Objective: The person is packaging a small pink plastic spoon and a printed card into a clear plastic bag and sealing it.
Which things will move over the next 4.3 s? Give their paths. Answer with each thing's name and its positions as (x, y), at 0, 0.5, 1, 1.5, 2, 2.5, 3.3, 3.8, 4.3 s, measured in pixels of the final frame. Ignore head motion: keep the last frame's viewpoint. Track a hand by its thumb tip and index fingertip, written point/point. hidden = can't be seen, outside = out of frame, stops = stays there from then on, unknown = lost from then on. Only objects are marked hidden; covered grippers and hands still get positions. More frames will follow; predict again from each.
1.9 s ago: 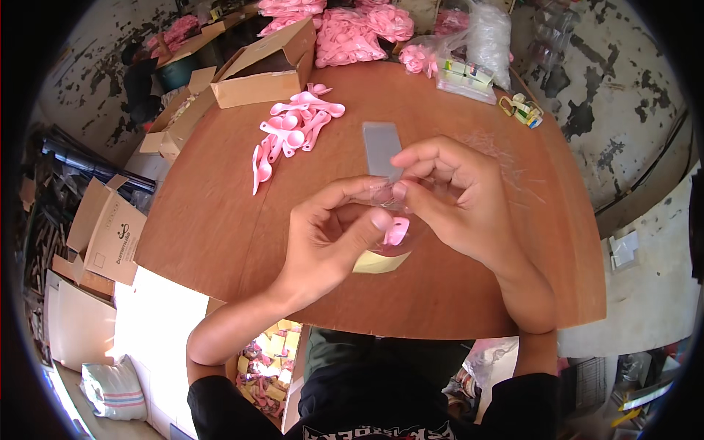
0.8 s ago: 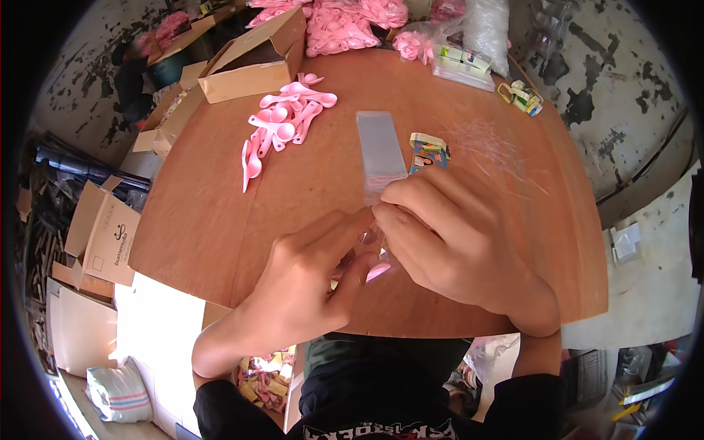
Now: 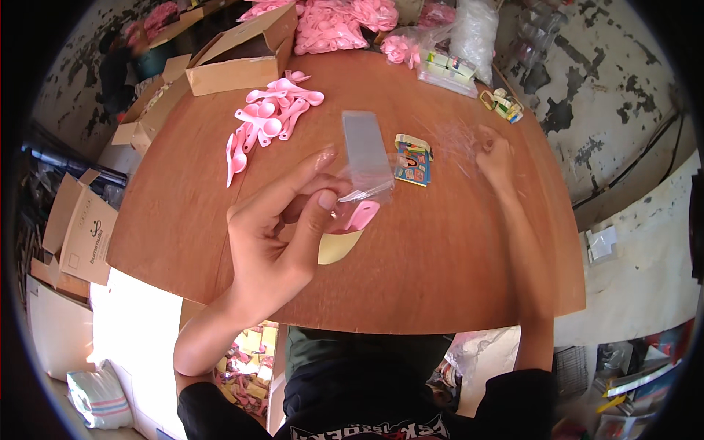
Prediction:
clear bag packed with pink spoon and card: (348, 223) (361, 223) (423, 136) (351, 201) (357, 201) (357, 208) (360, 207) (358, 206) (356, 210)
left hand: (326, 196)/(332, 152) (349, 180)/(351, 144) (326, 150)/(301, 93) (368, 191)/(361, 147) (361, 188)/(366, 179) (360, 188)/(364, 178) (349, 177)/(354, 172) (342, 172)/(348, 163) (337, 172)/(346, 163)
right hand: (473, 142)/(478, 130) (396, 208)/(387, 193) (445, 111)/(440, 110) (375, 167)/(373, 162) (384, 175)/(382, 172) (376, 186)/(368, 179) (374, 177)/(369, 174) (378, 172)/(370, 167) (380, 173)/(372, 167)

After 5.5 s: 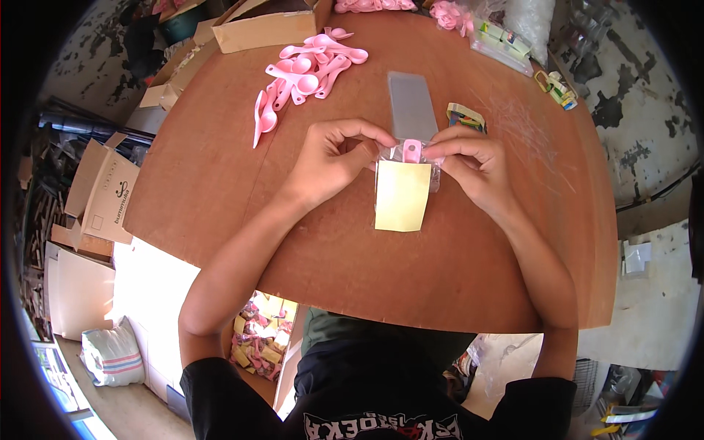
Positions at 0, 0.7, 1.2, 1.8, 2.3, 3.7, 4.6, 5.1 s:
clear bag packed with pink spoon and card: (404, 185) (406, 177) (363, 297) (324, 352) hidden hidden hidden hidden
clear plastic bag: hidden hidden hidden hidden (413, 127) (404, 151) (379, 143) (408, 195)
blue printed card with yellow back: hidden hidden (461, 145) (461, 145) (461, 145) hidden (469, 131) (467, 138)
left hand: (370, 147)/(391, 144) (401, 156)/(397, 122) (374, 323)/(370, 278) (335, 366)/(326, 340) (228, 319)/(204, 314) (390, 148)/(400, 126) (373, 136)/(379, 140) (411, 179)/(417, 175)
right hand: (441, 158)/(426, 155) (436, 168)/(438, 145) (395, 303)/(394, 283) (345, 357)/(337, 334) (433, 149)/(429, 132) (416, 161)/(419, 156) (495, 136)/(494, 131) (518, 136)/(517, 123)

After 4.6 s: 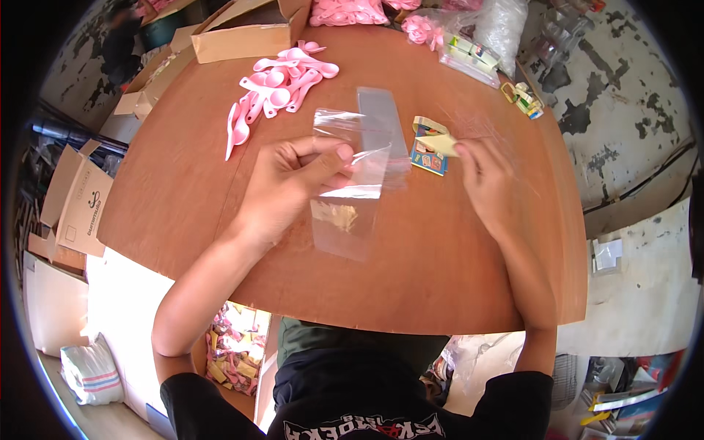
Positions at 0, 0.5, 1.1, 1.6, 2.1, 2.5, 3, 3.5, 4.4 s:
clear plastic bag: (352, 156) (380, 205) (404, 209) (402, 227) (388, 239) (395, 177) (249, 269) (255, 255) (267, 249)
blue printed card with yellow back: (438, 144) (435, 151) (403, 201) (398, 234) (366, 268) (287, 258) (207, 244) (222, 233) (233, 232)
pink plastic spoon: (241, 125) (241, 125) (241, 125) (241, 125) (241, 125) (241, 125) (241, 125) (248, 124) (318, 191)
left hand: (346, 150)/(352, 154) (382, 191)/(387, 187) (406, 207)/(408, 204) (424, 194)/(429, 172) (436, 192)/(447, 166) (405, 274)/(367, 184) (216, 235)/(235, 217) (205, 235)/(239, 210) (210, 224)/(243, 207)
right hand: (463, 148)/(463, 143) (484, 149)/(483, 136) (444, 179)/(441, 166) (444, 204)/(424, 194) (410, 233)/(406, 217) (428, 187)/(421, 175) (344, 301)/(323, 294) (267, 132)/(255, 129) (343, 179)/(334, 173)

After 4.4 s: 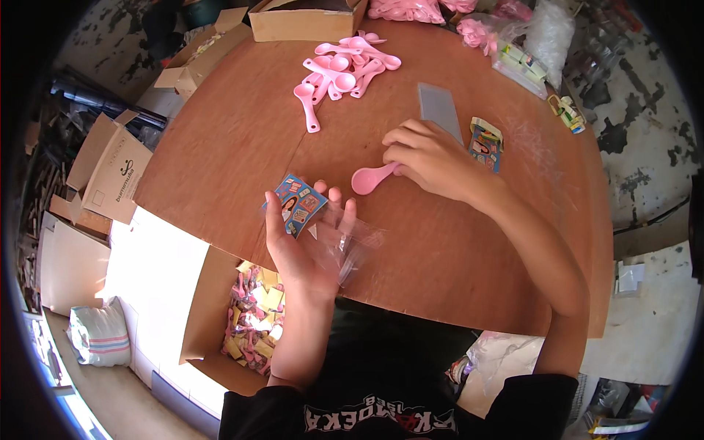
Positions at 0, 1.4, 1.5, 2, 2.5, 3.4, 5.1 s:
clear plastic bag: (324, 225) (345, 220) (348, 221) (359, 225) (364, 228) (361, 235) (469, 245)
blue printed card with yellow back: (296, 205) (314, 193) (310, 195) (319, 201) (321, 209) (325, 215) (442, 280)
pink plastic spoon: (376, 176) (406, 243) (414, 235) (399, 240) (401, 242) (400, 248) (477, 238)
left hand: (266, 196)/(302, 183) (318, 189)/(337, 169) (316, 189)/(334, 168) (342, 198)/(354, 177) (350, 208)/(330, 175) (341, 222)/(338, 178) (476, 196)/(487, 185)
right hand: (400, 168)/(392, 161) (450, 259)/(444, 232) (455, 255)/(450, 230) (444, 265)/(437, 232) (449, 272)/(437, 225) (453, 271)/(439, 230) (516, 192)/(521, 183)

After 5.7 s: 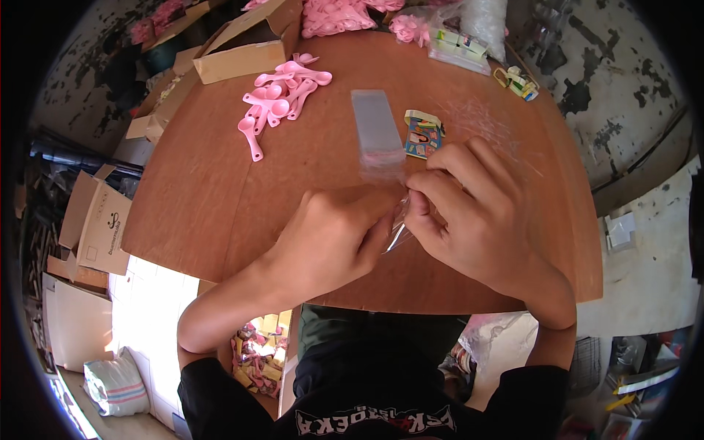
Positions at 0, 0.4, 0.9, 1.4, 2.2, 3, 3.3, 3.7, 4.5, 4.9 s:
clear plastic bag: (396, 225) (376, 221) (365, 185) (369, 188) (379, 201) (381, 222) (378, 223) (351, 276) hidden hidden
blue printed card with yellow back: (362, 262) (363, 259) (362, 217) (379, 214) (378, 224) (380, 235) (378, 236) (346, 288) hidden hidden
pink plastic spoon: (369, 222) (363, 222) (359, 189) (368, 188) (370, 191) (371, 203) (369, 204) (335, 262) hidden hidden
left hand: (380, 210)/(393, 201) (362, 191)/(370, 167) (357, 160)/(362, 155) (386, 204)/(383, 155) (364, 179)/(375, 173) (354, 203)/(371, 192) (356, 210)/(368, 197) (328, 282)/(336, 257) (318, 321)/(333, 307) (347, 168)/(363, 147)
right hand: (430, 190)/(425, 185) (490, 133)/(487, 133) (419, 172)/(415, 146) (385, 172)/(382, 165) (403, 183)/(397, 173) (413, 195)/(396, 194) (407, 204)/(396, 198) (403, 219)/(403, 171) (381, 170)/(385, 140) (387, 166)/(387, 137)

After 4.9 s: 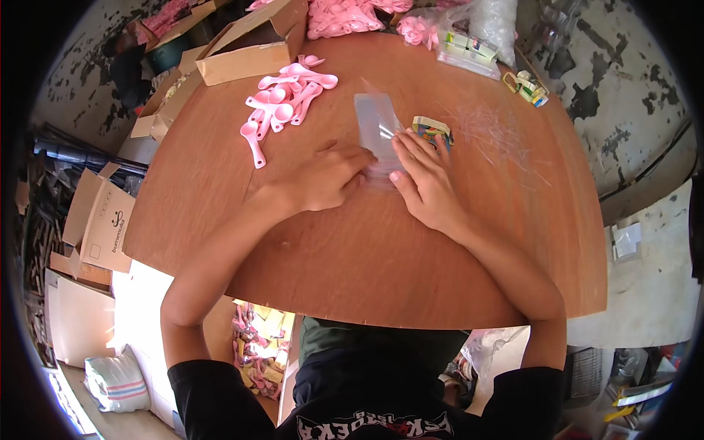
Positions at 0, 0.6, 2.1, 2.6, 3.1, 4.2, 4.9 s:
clear plastic bag: (381, 137) (344, 147) (355, 202) (365, 209) (374, 163) (279, 245) (316, 233)
blue printed card with yellow back: (427, 154) (431, 155) (334, 206) (336, 227) (347, 153) (238, 216) (284, 220)
pink plastic spoon: (273, 108) (273, 108) (273, 108) (273, 108) (273, 108) (267, 98) (377, 260)
left hand: (354, 176)/(371, 155) (335, 147)/(337, 138) (376, 193)/(380, 190) (391, 208)/(405, 174) (380, 278)/(319, 190) (232, 227)/(273, 198) (270, 199)/(306, 196)
right hand: (396, 176)/(396, 145) (437, 162)/(435, 145) (390, 204)/(377, 185) (398, 223)/(384, 197) (412, 203)/(393, 175) (273, 106)/(271, 104) (408, 283)/(402, 259)

